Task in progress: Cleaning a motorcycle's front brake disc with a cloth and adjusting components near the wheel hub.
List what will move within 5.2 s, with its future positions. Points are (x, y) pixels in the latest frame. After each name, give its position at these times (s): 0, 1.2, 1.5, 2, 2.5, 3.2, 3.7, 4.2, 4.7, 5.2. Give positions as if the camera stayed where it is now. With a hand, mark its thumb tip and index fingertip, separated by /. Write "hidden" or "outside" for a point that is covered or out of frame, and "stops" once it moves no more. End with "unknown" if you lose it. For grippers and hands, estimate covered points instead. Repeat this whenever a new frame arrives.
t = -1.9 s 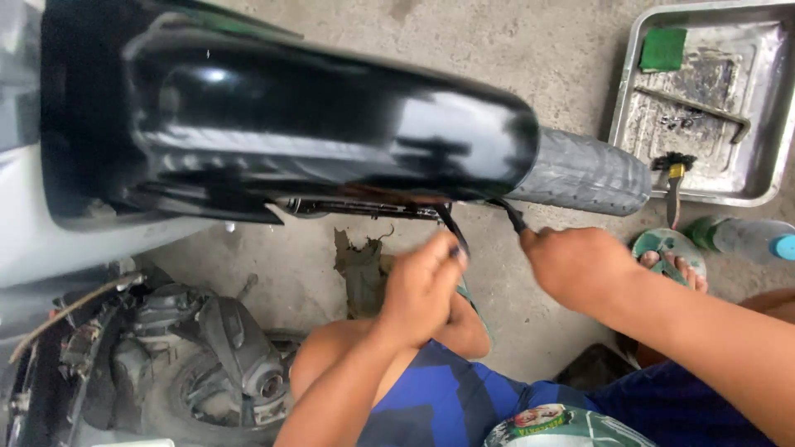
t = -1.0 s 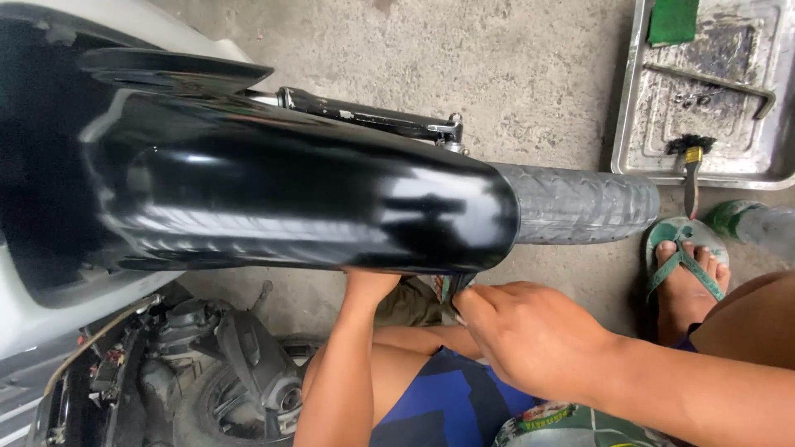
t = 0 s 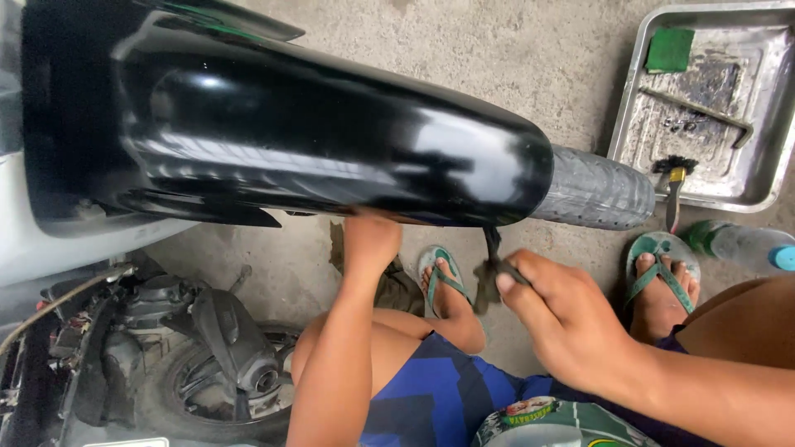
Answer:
dark cloth rag: (493, 255) (475, 275) (463, 263) (433, 228) (477, 253) (433, 207) (468, 236) (444, 206) (474, 226) (476, 231)
left hand: (369, 210)/(372, 241) (368, 203)/(351, 236) (382, 206)/(360, 239) (435, 226)/(426, 257) (400, 215)/(401, 245) (375, 217)/(379, 232) (404, 185)/(409, 209) (396, 231)/(396, 249) (394, 194)/(398, 220) (400, 182)/(398, 224)
right hand: (508, 272)/(517, 307) (490, 312)/(493, 327) (477, 288)/(491, 282) (523, 230)/(518, 253) (485, 270)/(486, 267) (498, 208)/(491, 233) (470, 269)/(486, 292) (537, 226)/(541, 232) (489, 259)/(505, 265) (507, 262)/(512, 268)

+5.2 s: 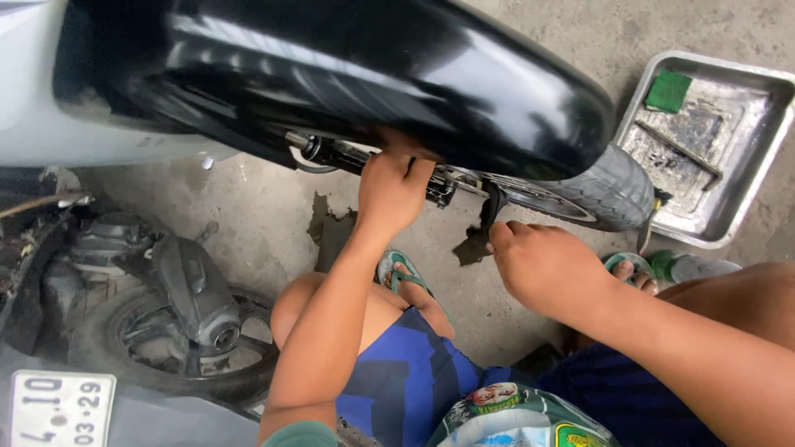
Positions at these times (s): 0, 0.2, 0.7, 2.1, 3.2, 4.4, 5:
dark cloth rag: (487, 214) (490, 193) (499, 220) (441, 247) (464, 167) (490, 176) (494, 178)
left hand: (425, 152)/(413, 193) (452, 191)/(450, 216) (564, 340)/(560, 332) (435, 233)/(425, 219) (490, 175)/(472, 155) (502, 202)/(503, 195) (520, 206)/(507, 180)
right hand: (508, 249)/(511, 256) (533, 240)/(526, 241) (502, 212)/(496, 239) (444, 258)/(461, 264) (491, 149)/(504, 126) (479, 173)/(496, 171) (469, 185)/(482, 179)

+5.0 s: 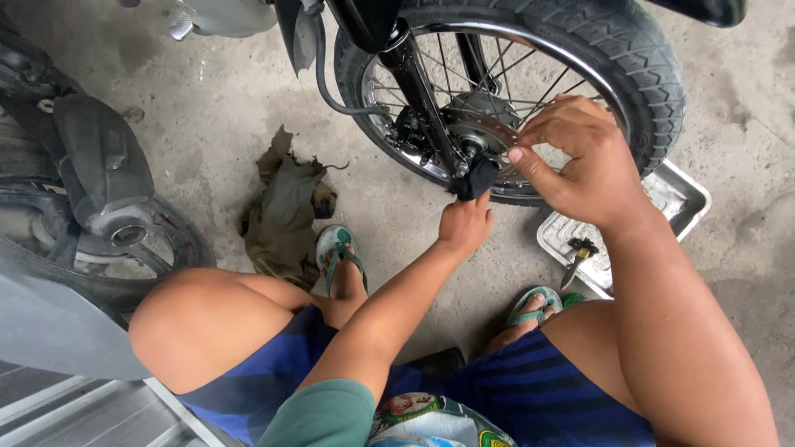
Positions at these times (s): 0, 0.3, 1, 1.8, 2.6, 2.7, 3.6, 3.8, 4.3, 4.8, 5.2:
dark cloth rag: (476, 178) (475, 161) (472, 163) (462, 180) (475, 170) (470, 172) (446, 201) (449, 186) (460, 182) (455, 194) (451, 187)
left hand: (488, 211)/(487, 183) (513, 195)/(493, 154) (522, 196)/(487, 156) (474, 208)/(473, 177) (495, 199)/(489, 175) (491, 205)/(478, 175) (422, 185)/(432, 189) (412, 166)/(425, 171) (409, 181)/(438, 163) (436, 181)/(448, 177) (439, 163)/(437, 162)
right hand: (507, 150)/(517, 151) (511, 149)/(518, 153) (507, 157)/(509, 153) (521, 171)/(526, 163) (518, 184)/(517, 169) (513, 185)/(516, 168) (504, 195)/(504, 184) (502, 201)/(502, 185) (505, 207)/(503, 186) (494, 214)/(489, 193) (482, 219)/(474, 200)

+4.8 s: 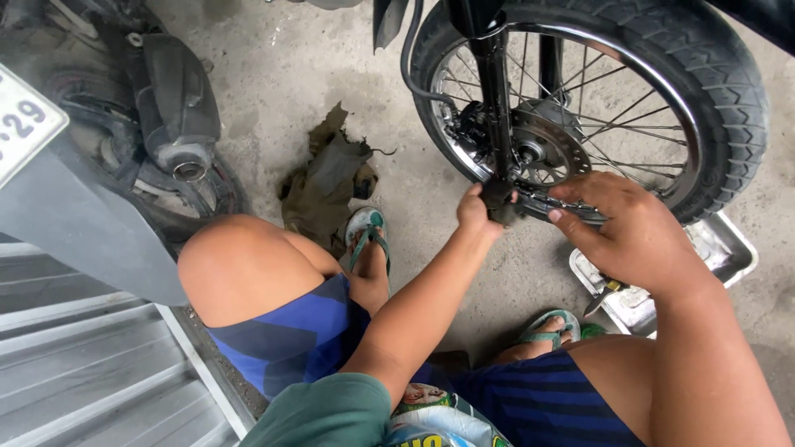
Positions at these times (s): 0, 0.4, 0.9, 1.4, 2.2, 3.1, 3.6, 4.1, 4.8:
dark cloth rag: (499, 200) (498, 191) (497, 186) (487, 165) (456, 210) (484, 177) (451, 163) (453, 143) (467, 153)
left hand: (483, 182)/(496, 182) (492, 165)/(489, 164) (490, 162)/(486, 164) (486, 171)/(482, 163) (503, 147)/(489, 149) (506, 162)/(494, 173) (416, 131)/(425, 135) (425, 127)/(461, 130) (459, 163)/(453, 146)
right hand: (554, 218)/(553, 197) (540, 220)/(535, 201) (537, 223)/(532, 210) (544, 219)/(540, 205) (524, 231)/(521, 209) (531, 239)/(527, 218) (534, 245)/(531, 226) (532, 252)/(529, 233) (537, 258)/(533, 239)

